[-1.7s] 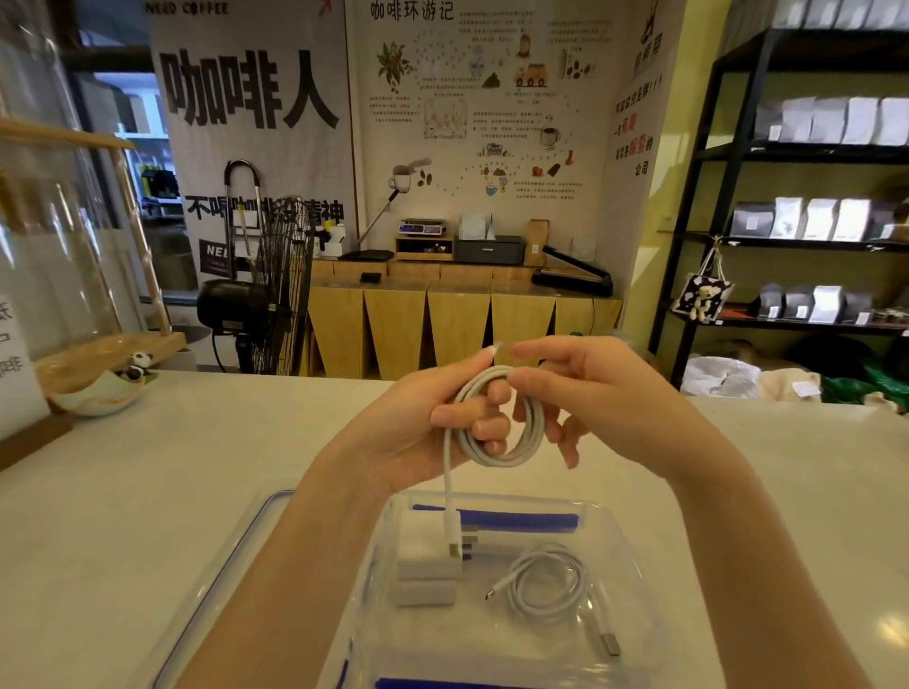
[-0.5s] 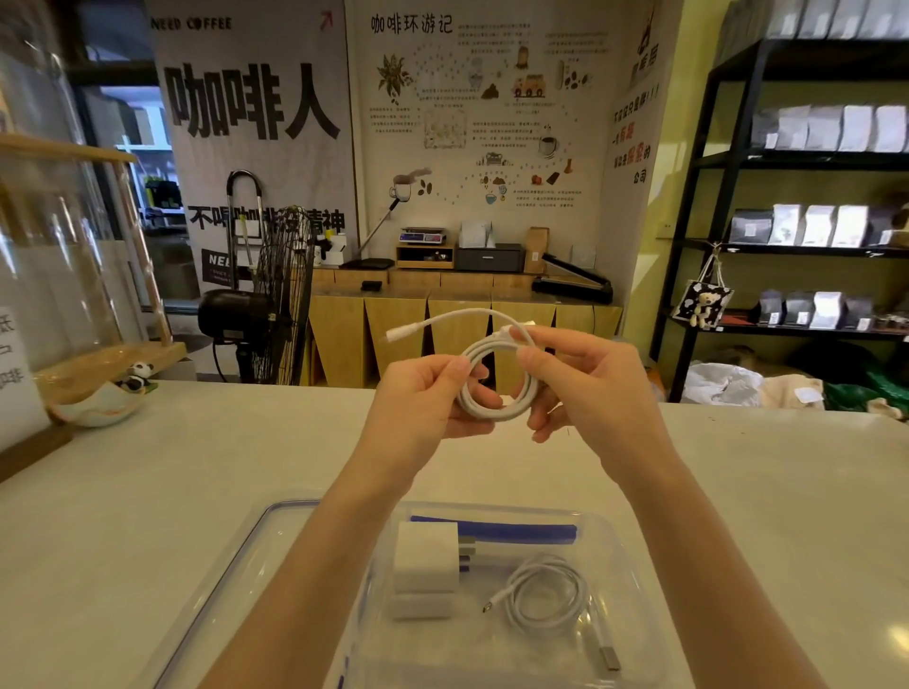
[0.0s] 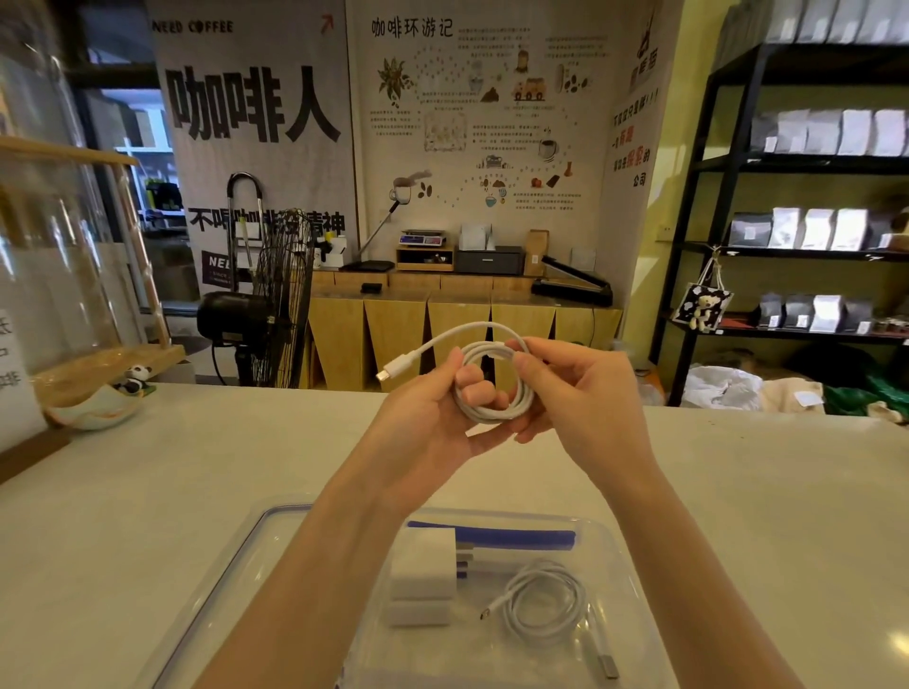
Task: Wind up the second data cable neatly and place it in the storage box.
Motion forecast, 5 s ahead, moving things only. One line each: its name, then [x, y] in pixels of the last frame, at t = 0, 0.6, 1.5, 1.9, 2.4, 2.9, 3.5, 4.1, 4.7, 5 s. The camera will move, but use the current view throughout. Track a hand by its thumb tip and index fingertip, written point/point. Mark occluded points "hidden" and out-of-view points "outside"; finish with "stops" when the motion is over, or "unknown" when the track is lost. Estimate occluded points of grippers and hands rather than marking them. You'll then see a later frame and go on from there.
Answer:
white coiled data cable: [491, 381] [467, 360] [509, 390] [524, 391] [536, 399] [485, 365] [502, 388] [524, 417] [514, 435] [519, 423]
left hand: [458, 350]/[471, 386] [412, 333]/[443, 364] [472, 349]/[500, 399] [478, 348]/[509, 392] [499, 350]/[520, 404] [437, 335]/[463, 370] [470, 349]/[498, 392] [519, 368]/[519, 429] [512, 377]/[513, 436] [511, 374]/[504, 438]
right hand: [514, 352]/[500, 342] [557, 311]/[562, 384] [515, 348]/[489, 338] [530, 348]/[510, 363] [568, 335]/[554, 333] [627, 305]/[623, 276] [532, 363]/[520, 354] [505, 385]/[484, 359] [507, 430]/[487, 423] [513, 367]/[491, 409]

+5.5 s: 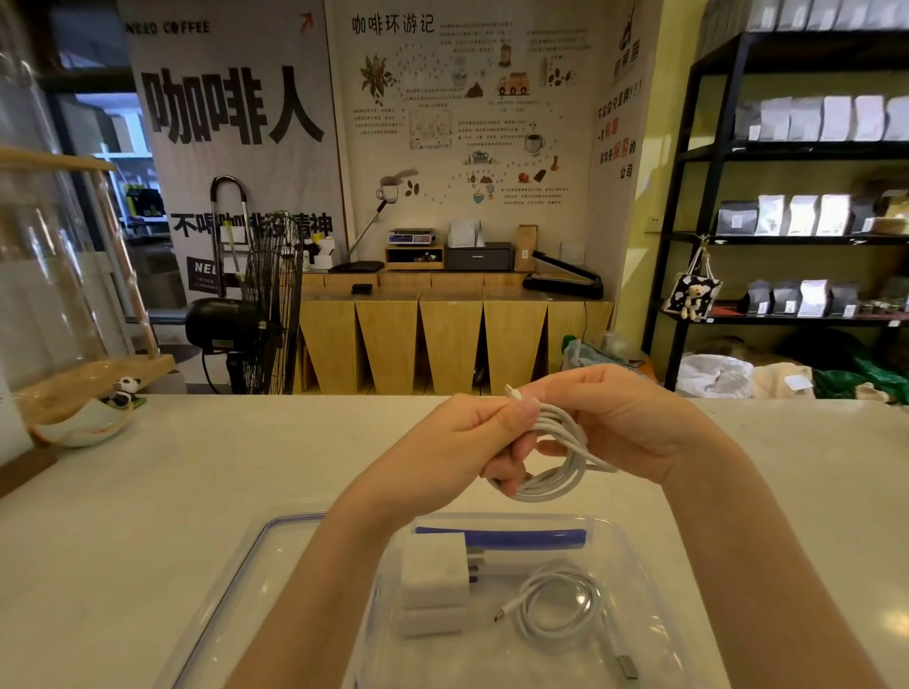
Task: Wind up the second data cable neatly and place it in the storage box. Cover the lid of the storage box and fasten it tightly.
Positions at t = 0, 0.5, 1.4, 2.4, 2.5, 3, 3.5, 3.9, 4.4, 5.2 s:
white coiled data cable: [543, 450] [549, 476] [512, 401] [497, 628] [498, 634] [485, 649] [489, 659] stops
clear box lid with blue seal: [277, 608] [277, 608] [277, 608] [277, 608] [277, 608] [277, 608] [277, 608] [277, 608] [296, 619] [497, 447]
left hand: [538, 399]/[530, 463] [541, 415]/[531, 480] [482, 358]/[525, 370] [486, 601]/[477, 600] [486, 624]/[471, 619] [472, 649]/[459, 632] [426, 575]/[447, 566] [200, 630]/[186, 607] [157, 661]/[175, 638] [404, 503]/[397, 452]
right hand: [523, 398]/[506, 411] [520, 384]/[500, 393] [529, 406]/[511, 371] [499, 621]/[521, 634] [498, 643]/[527, 650] [487, 645]/[525, 640] [429, 545]/[439, 554] [331, 501]/[326, 488] [365, 509]/[373, 493] [608, 387]/[576, 389]

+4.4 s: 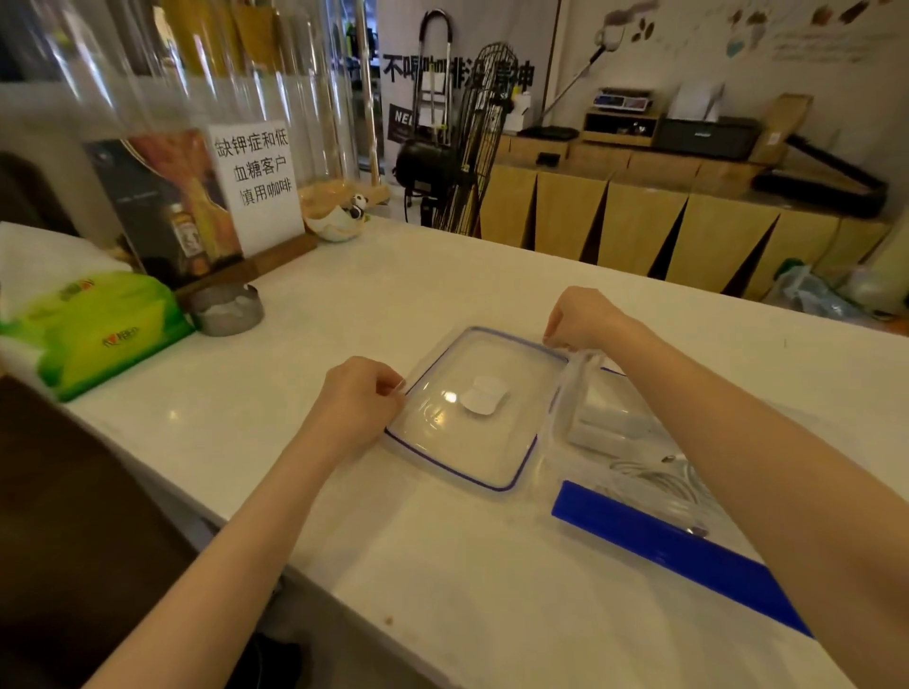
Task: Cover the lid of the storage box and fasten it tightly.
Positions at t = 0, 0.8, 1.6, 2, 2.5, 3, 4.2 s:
clear box lid with blue seal: [480, 403] [777, 287] [713, 439] [713, 446] [711, 449] [727, 462] [688, 440]
left hand: [395, 386]/[403, 379] [666, 299]/[660, 259] [651, 479]/[645, 458] [653, 494]/[662, 454] [640, 570]/[656, 456] [673, 520]/[668, 454] [659, 363]/[636, 373]
right hand: [548, 345]/[554, 335] outside/[892, 256] [877, 462]/[876, 434] [872, 466]/[875, 436] [733, 595]/[753, 497] [784, 572]/[770, 487] [739, 383]/[732, 390]

